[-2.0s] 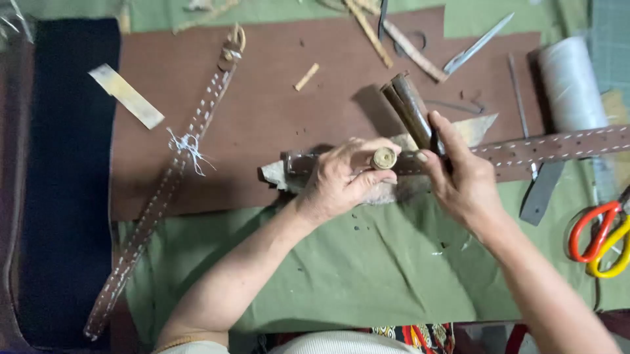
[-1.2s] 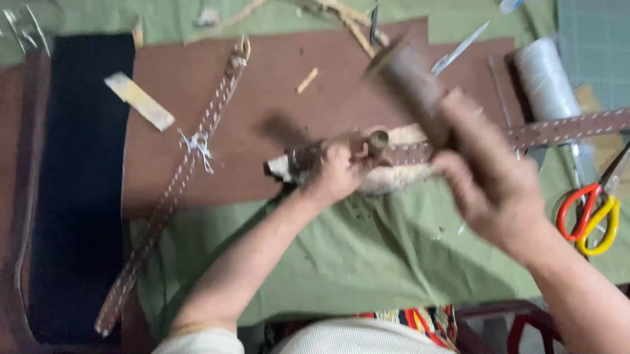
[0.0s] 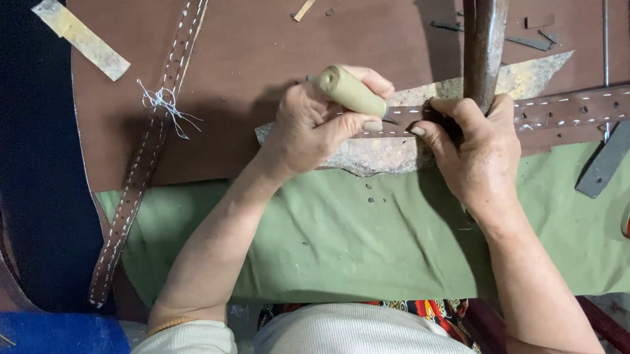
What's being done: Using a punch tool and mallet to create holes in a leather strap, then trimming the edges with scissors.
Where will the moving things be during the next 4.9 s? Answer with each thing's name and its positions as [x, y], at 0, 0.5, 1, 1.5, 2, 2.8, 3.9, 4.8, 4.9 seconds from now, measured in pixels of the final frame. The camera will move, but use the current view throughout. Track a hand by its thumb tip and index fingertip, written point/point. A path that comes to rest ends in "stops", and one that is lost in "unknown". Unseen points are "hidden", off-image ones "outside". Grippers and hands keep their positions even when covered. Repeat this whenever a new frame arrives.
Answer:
wooden-handled punch tool: [356, 95] [339, 75] [353, 94] [349, 102] [348, 100] [397, 148] [413, 143] [352, 71] [354, 74]
dark wooden mallet stick: [478, 84] [483, 81] [482, 84] [482, 85] [482, 88] [488, 93] [476, 90] [476, 81] [477, 81]
left hand: [380, 118]/[383, 104] [378, 99]/[369, 82] [394, 113]/[374, 98] [392, 117]/[369, 109] [389, 116]/[369, 108] [437, 143]/[399, 138] [419, 154]/[437, 119] [376, 102]/[364, 47] [376, 103]/[367, 52]
right hand: [418, 128]/[438, 102] [418, 128]/[439, 103] [417, 129]/[439, 104] [417, 128]/[438, 104] [416, 128]/[439, 104] [467, 127]/[533, 43] [425, 123]/[437, 101] [410, 129]/[437, 108] [409, 128]/[437, 109]

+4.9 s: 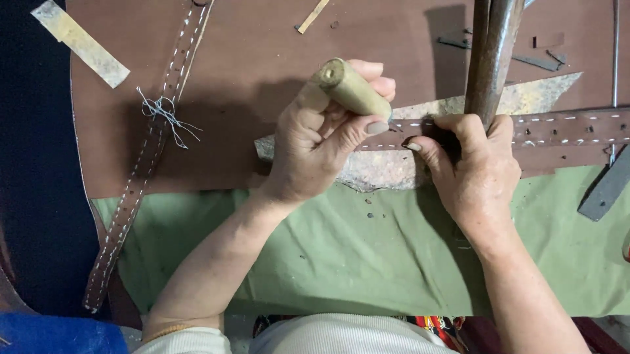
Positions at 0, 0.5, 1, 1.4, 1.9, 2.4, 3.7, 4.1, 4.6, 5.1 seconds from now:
wooden-handled punch tool: [357, 93] [366, 102] [367, 107] [374, 121] [406, 136] [430, 152] [404, 123] [354, 87] [348, 81] [360, 88]
dark wooden mallet stick: [482, 98] [482, 99] [482, 103] [481, 104] [491, 94] [506, 155] [475, 101] stops
left hand: [378, 123]/[371, 72] [384, 125]/[381, 87] [385, 130]/[378, 90] [403, 141]/[387, 108] [429, 152]/[422, 112] [436, 167]/[440, 136] [436, 149]/[412, 113] [370, 100]/[368, 79] [371, 109]/[371, 58] [381, 114]/[382, 53]
right hand: [412, 143]/[441, 124] [412, 143]/[441, 124] [412, 143]/[441, 124] [412, 143]/[441, 122] [437, 137]/[472, 87] [525, 213]/[555, 186] [420, 138]/[434, 119] stops

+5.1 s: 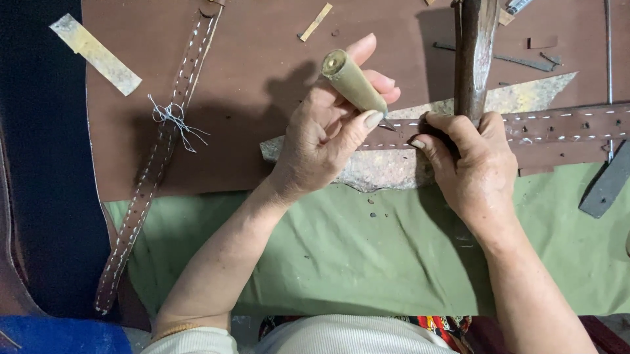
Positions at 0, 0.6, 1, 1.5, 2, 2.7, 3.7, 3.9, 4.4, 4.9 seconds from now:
wooden-handled punch tool: [357, 88] [362, 89] [365, 97] [407, 118] [425, 118] [409, 132] [392, 92] [383, 101] [370, 99] [380, 99]
dark wooden mallet stick: [470, 101] [469, 103] [470, 104] [469, 102] [468, 99] outside [468, 105] stops
left hand: [377, 111]/[376, 55] [380, 116]/[374, 47] [385, 119]/[387, 69] [418, 144]/[428, 109] [427, 148]/[434, 100] [407, 152]/[430, 113] [402, 126]/[408, 83] [403, 129]/[389, 113] [393, 131]/[381, 91] [398, 136]/[390, 97]
right hand: [420, 140]/[432, 120] [420, 141]/[433, 120] [420, 142]/[433, 120] [423, 141]/[435, 125] [430, 138]/[441, 108] [570, 170]/outside [412, 144]/[433, 125] [411, 145]/[432, 128] [425, 146]/[432, 128] [424, 146]/[432, 128]

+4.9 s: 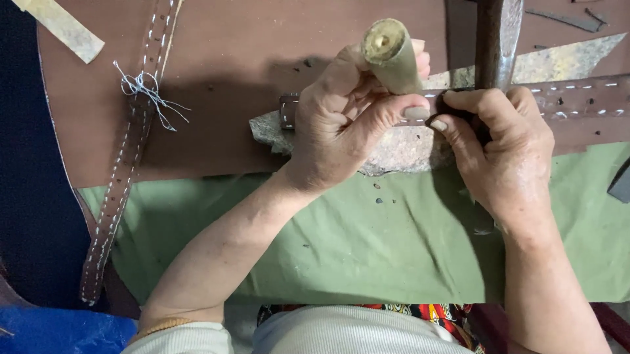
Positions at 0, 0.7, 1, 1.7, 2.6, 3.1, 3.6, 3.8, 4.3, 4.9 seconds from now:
wooden-handled punch tool: [396, 63] [410, 72] [460, 113] [455, 112] [461, 93] [424, 62] [347, 15] [355, 25] [393, 45] [400, 48]
dark wooden mallet stick: [494, 75] [493, 78] [490, 76] [550, 120] [498, 78] stops
left hand: [416, 109]/[408, 61] [428, 116]/[426, 68] [462, 144]/[461, 89] [458, 143]/[472, 90] [469, 128]/[464, 74] [434, 106]/[435, 48] [367, 42]/[359, 6] [378, 62]/[376, 12] [410, 92]/[409, 29] [415, 91]/[414, 56]
right hand: [439, 121]/[450, 100] [442, 121]/[452, 100] [452, 122]/[459, 115] [553, 202]/outside [439, 119]/[458, 98] [437, 123]/[456, 101] stops

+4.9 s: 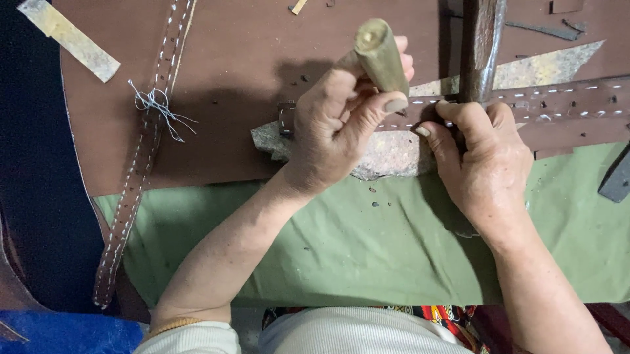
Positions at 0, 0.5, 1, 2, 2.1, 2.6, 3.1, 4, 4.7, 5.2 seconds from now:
wooden-handled punch tool: [383, 63] [448, 120] [431, 137] [294, 34] [339, 50] [377, 82] [385, 90] [388, 96] [429, 124] [423, 134]
dark wooden mallet stick: [476, 87] outside [494, 151] [449, 78] [450, 78] [455, 79] [454, 80] [450, 80] outside [505, 149]
left hand: [398, 101]/[396, 69] [433, 136]/[449, 98] [430, 152]/[436, 112] [331, 53]/[317, 19] [364, 85]/[362, 58] [393, 113]/[394, 68] [403, 117]/[404, 73] [407, 123]/[410, 80] [430, 154]/[445, 106] [426, 151]/[440, 117]
right hand: [426, 128]/[442, 111] outside [502, 203]/[549, 117] [433, 94]/[455, 61] [430, 93]/[452, 62] [432, 93]/[459, 61] [433, 94]/[457, 63] [432, 95]/[454, 64] [627, 239]/outside [494, 203]/[569, 116]

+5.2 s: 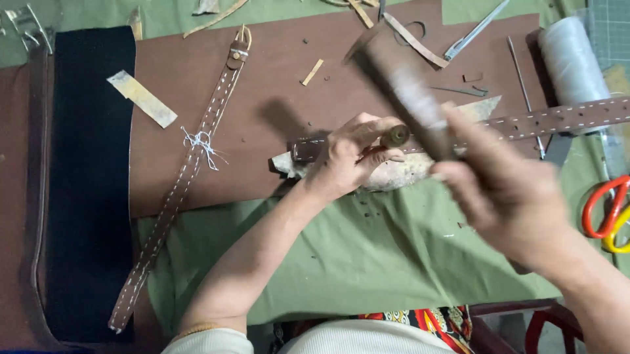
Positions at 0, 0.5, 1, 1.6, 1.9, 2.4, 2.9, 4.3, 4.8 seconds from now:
wooden-handled punch tool: [392, 139] [373, 118] [325, 86] [354, 110] [356, 111] [376, 123] [388, 129] [367, 133] [345, 116]
dark wooden mallet stick: [435, 136] [412, 117] [412, 119] [416, 119] [416, 119] [415, 120] [557, 122] [423, 116] [422, 111]
left hand: [395, 149]/[400, 128] [390, 138]/[381, 110] [344, 100]/[329, 74] [369, 127]/[366, 101] [370, 128]/[369, 105] [386, 133]/[389, 112] [392, 147]/[393, 116] [385, 147]/[382, 126] [359, 128]/[360, 110]
right hand: [438, 171]/[459, 113] [402, 138]/[416, 87] [397, 141]/[416, 96] [400, 140]/[413, 98] [400, 139]/[413, 99] [400, 139]/[416, 99] [495, 159]/[504, 132] [390, 141]/[405, 128] [388, 139]/[403, 129]

